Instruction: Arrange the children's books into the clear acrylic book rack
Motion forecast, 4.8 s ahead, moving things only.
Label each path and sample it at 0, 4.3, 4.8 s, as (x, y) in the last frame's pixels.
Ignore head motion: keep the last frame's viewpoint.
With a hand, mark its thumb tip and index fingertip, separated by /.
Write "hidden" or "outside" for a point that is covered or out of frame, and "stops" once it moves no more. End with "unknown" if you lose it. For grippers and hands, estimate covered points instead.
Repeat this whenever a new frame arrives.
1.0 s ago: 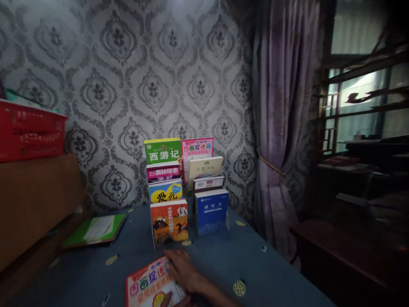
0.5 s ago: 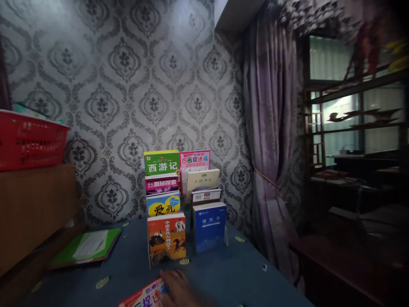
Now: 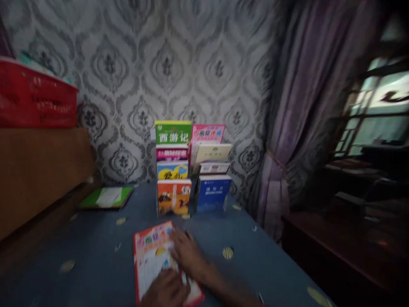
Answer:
red-bordered picture puzzle book: (162, 264) (160, 227) (160, 235)
right hand: (171, 249)/(167, 234) (179, 238)/(171, 231) (177, 232)/(170, 231)

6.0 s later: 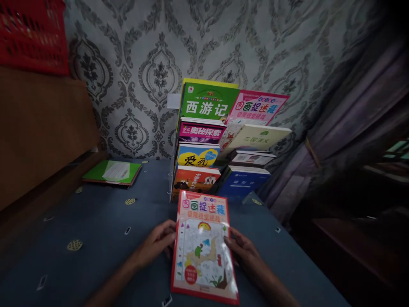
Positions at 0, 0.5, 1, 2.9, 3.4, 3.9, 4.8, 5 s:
red-bordered picture puzzle book: (204, 246) (227, 242) (224, 233) (204, 216) (210, 218) (218, 212) (218, 217) (218, 217)
left hand: (178, 233)/(181, 233) (183, 198)/(194, 189) (182, 181)/(193, 171) (185, 131)/(182, 120) (192, 126)/(192, 114) (189, 129)/(185, 116) (238, 141)/(247, 135) (245, 128)/(249, 129)
right hand: (222, 237)/(215, 231) (250, 245)/(241, 233) (248, 233)/(237, 226) (227, 220)/(214, 214) (234, 222)/(219, 214) (245, 216)/(229, 210) (242, 221)/(227, 216) (244, 220)/(228, 215)

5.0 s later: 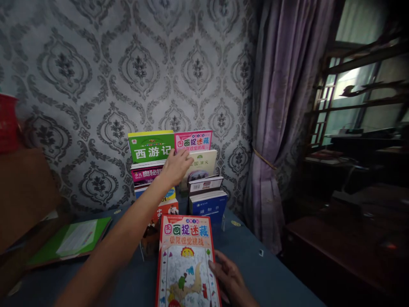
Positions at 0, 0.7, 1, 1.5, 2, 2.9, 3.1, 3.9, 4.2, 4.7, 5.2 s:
red-bordered picture puzzle book: (187, 264) (218, 192) (230, 127) (202, 155) (195, 159) (198, 168) (198, 167) (191, 155) (191, 158) (199, 155) (182, 157)
cream-covered book: (200, 165) (187, 166) (193, 173) hidden hidden hidden hidden hidden hidden hidden (197, 162)
left hand: (186, 163)/(191, 163) (181, 159)/(187, 160) (181, 158)/(187, 147) (179, 161)/(184, 148) (181, 159)/(184, 140) (180, 156)/(184, 153) (180, 157)/(182, 152) (174, 142)/(174, 141) (171, 159)/(165, 151) (164, 171)/(158, 170) (166, 171)/(160, 169)
right hand: (209, 260)/(200, 257) (236, 194)/(234, 188) (243, 148)/(244, 140) (216, 156)/(213, 149) (208, 162)/(208, 157) (211, 173)/(208, 168) (212, 172)/(209, 169) (207, 154)/(204, 149) (207, 155)/(205, 150) (212, 155)/(211, 152) (195, 157)/(194, 154)

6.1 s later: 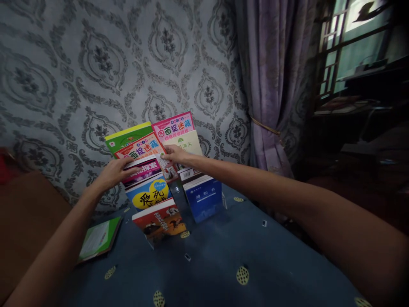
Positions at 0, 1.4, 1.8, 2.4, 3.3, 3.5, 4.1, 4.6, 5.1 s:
left hand: (140, 168)/(136, 167) (122, 158)/(118, 162) (124, 160)/(122, 164) unknown
right hand: (159, 159)/(157, 154) (156, 169)/(159, 168) (159, 166)/(160, 168) (160, 160)/(161, 162) (162, 161)/(162, 163) (161, 161)/(161, 163) stops

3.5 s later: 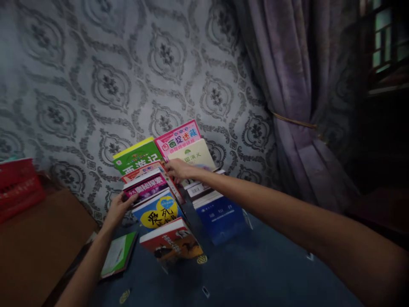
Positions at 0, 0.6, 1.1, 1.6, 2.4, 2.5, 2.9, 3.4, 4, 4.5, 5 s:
cream-covered book: (193, 159) (193, 159) (193, 159) (193, 159) (193, 159) (193, 159) (193, 159) (198, 167) (202, 164) (198, 163) (194, 165)
left hand: (139, 193)/(138, 190) (120, 185)/(126, 188) (122, 181)/(126, 185) (117, 182)/(124, 187) (123, 193)/(124, 182) (123, 192)/(127, 182) (123, 193)/(127, 182) (124, 194)/(126, 183) (125, 196)/(127, 183) (125, 197)/(127, 184) (121, 192)/(126, 184)
right hand: (166, 176)/(167, 178) (167, 177)/(165, 179) (167, 178)/(164, 179) (167, 178)/(164, 179) (168, 178)/(166, 180) (168, 177)/(167, 177) (168, 180)/(164, 174) (180, 170)/(170, 160) (197, 158)/(201, 149) (198, 157)/(205, 152) (186, 161)/(180, 150)

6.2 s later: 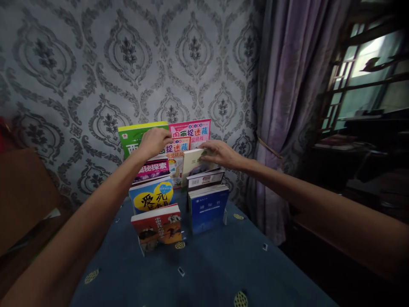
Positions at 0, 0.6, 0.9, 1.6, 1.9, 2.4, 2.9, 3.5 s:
red-bordered picture puzzle book: (174, 156) (194, 145) (188, 149) (176, 159) (177, 165) stops
left hand: (172, 139)/(170, 144) (198, 140)/(195, 145) unknown
right hand: (201, 158)/(197, 152) (200, 158)/(193, 151) (198, 156)/(191, 147) (197, 154)/(190, 143) (197, 156)/(189, 141) (201, 156)/(189, 141) (210, 153)/(200, 143) (208, 165)/(203, 154)

